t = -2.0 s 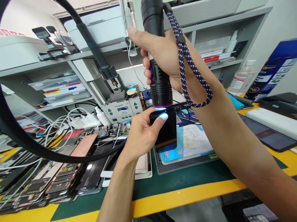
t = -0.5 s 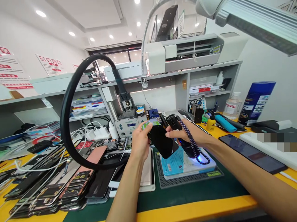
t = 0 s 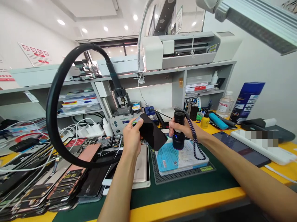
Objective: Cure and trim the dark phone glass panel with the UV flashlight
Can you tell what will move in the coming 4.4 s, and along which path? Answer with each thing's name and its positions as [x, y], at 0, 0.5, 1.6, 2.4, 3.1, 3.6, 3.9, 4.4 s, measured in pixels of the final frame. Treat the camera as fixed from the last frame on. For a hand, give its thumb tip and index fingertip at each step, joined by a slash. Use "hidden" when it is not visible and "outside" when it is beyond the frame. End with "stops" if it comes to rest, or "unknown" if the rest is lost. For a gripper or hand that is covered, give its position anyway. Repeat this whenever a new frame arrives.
black UV flashlight with lanyard: [179, 130] [179, 130] [185, 124] [183, 131] stops
dark phone glass panel: [152, 132] [151, 132] [149, 132] [151, 134] [141, 132] [146, 128] [147, 132] [146, 133]
left hand: [145, 118]/[141, 116] [144, 118]/[140, 117] [141, 119]/[138, 117] [146, 119]/[142, 118] [134, 120]/[134, 116] [139, 111]/[137, 110] [142, 114]/[141, 115] [138, 124]/[134, 134]
right hand: [168, 123]/[171, 131] [176, 140]/[173, 130] [178, 130]/[178, 123] [191, 144]/[187, 137] [168, 156]/[168, 152] [144, 137]/[145, 139] [145, 143]/[146, 146] [144, 142]/[147, 148]

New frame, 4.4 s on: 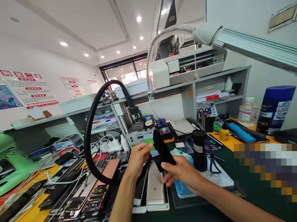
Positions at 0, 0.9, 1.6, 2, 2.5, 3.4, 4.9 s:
left hand: [153, 144]/[150, 153] [163, 146]/[159, 140] [149, 142]/[158, 142] [154, 146]/[160, 146] [153, 145]/[160, 145] [154, 146]/[162, 146] [161, 148]/[166, 148]
right hand: [160, 163]/[163, 167] [167, 157]/[163, 153] [164, 155]/[163, 158] [165, 154]/[166, 154] [166, 155]/[166, 155] [165, 155]/[165, 154] [168, 154]/[167, 154]

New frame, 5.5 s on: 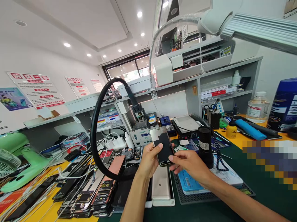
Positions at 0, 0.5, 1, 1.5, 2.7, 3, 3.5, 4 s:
dark phone glass panel: [163, 146] [162, 148] [163, 148] [162, 148] [166, 148] [176, 155] [168, 152] [170, 153]
left hand: [163, 143]/[167, 141] [158, 140]/[160, 145] [159, 140]/[162, 143] [158, 140]/[163, 142] [156, 141]/[163, 138] [159, 143]/[162, 136] [157, 140]/[155, 145] [161, 142]/[159, 146]
right hand: [167, 156]/[170, 162] [168, 155]/[172, 161] [168, 156]/[172, 161] [168, 156]/[172, 162] [174, 156]/[176, 160] [184, 161]/[186, 166] [177, 147]/[167, 156] [170, 156]/[171, 159]

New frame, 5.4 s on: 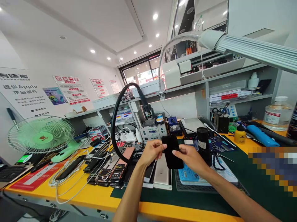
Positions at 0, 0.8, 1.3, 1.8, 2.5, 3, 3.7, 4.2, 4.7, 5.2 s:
dark phone glass panel: [173, 152] [175, 148] [175, 147] [175, 148] [175, 147] [173, 156] [173, 159] [175, 160] [174, 159] [170, 163]
thin phone bezel frame: hidden hidden hidden hidden hidden [152, 161] [152, 156] [157, 155] [141, 159] [160, 165]
left hand: [167, 144]/[164, 149] [144, 151]/[143, 147] [143, 147]/[142, 143] [148, 149]/[147, 144] [143, 138]/[144, 139] [147, 164]/[152, 162] [147, 146]/[145, 137] [156, 142]/[156, 139] [133, 138]/[131, 141] [159, 146]/[157, 148]
right hand: [171, 150]/[175, 154] [175, 147]/[177, 153] [175, 146]/[176, 152] [174, 147]/[176, 152] [176, 146]/[175, 149] [173, 153]/[173, 154] [173, 154]/[169, 152] [173, 155]/[170, 153] [173, 153]/[170, 154] [169, 159]/[171, 163]

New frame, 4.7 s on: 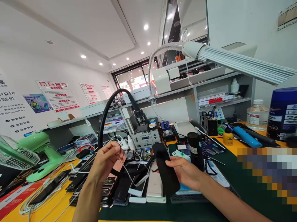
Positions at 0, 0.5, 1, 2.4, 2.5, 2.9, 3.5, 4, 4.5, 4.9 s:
dark phone glass panel: [166, 168] [162, 173] [162, 171] [163, 168] [165, 166] [171, 163] [161, 178] [162, 169] [162, 169] [165, 161]
thin phone bezel frame: [131, 171] [151, 176] [151, 173] [150, 174] [150, 172] [149, 176] [148, 184] [153, 174] hidden hidden
left hand: [122, 148]/[120, 151] [150, 155]/[149, 156] [148, 151]/[151, 155] [144, 151]/[146, 155] [142, 150]/[143, 154] [137, 151]/[136, 155] [150, 148]/[150, 156] [145, 150]/[150, 150] [149, 152]/[152, 158] [154, 146]/[158, 148]
right hand: [165, 162]/[162, 163] [161, 168]/[163, 172] [160, 168]/[164, 171] [162, 164]/[164, 167] [164, 162]/[164, 164] [169, 158]/[166, 158] [159, 173]/[161, 176] [161, 166]/[162, 170] [160, 166]/[162, 170] [164, 158]/[166, 165]

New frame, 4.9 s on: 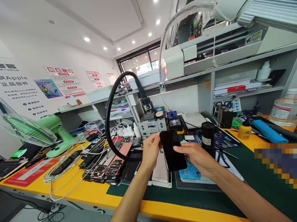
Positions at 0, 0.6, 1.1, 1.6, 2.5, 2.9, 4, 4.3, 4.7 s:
dark phone glass panel: [173, 150] [173, 151] [172, 151] [171, 148] [174, 149] [175, 151] [177, 157] [177, 157] [175, 152]
left hand: [163, 134]/[166, 136] [161, 134]/[165, 137] [159, 135]/[163, 140] [160, 139]/[162, 137] [163, 142]/[165, 140] [164, 141]/[165, 141] stops
right hand: [172, 147]/[174, 153] [171, 149]/[173, 152] [171, 147]/[172, 152] [170, 147]/[171, 152] [176, 145]/[172, 142] [176, 144]/[172, 141] [179, 139]/[172, 137] [179, 139]/[172, 137] [178, 143]/[172, 139]

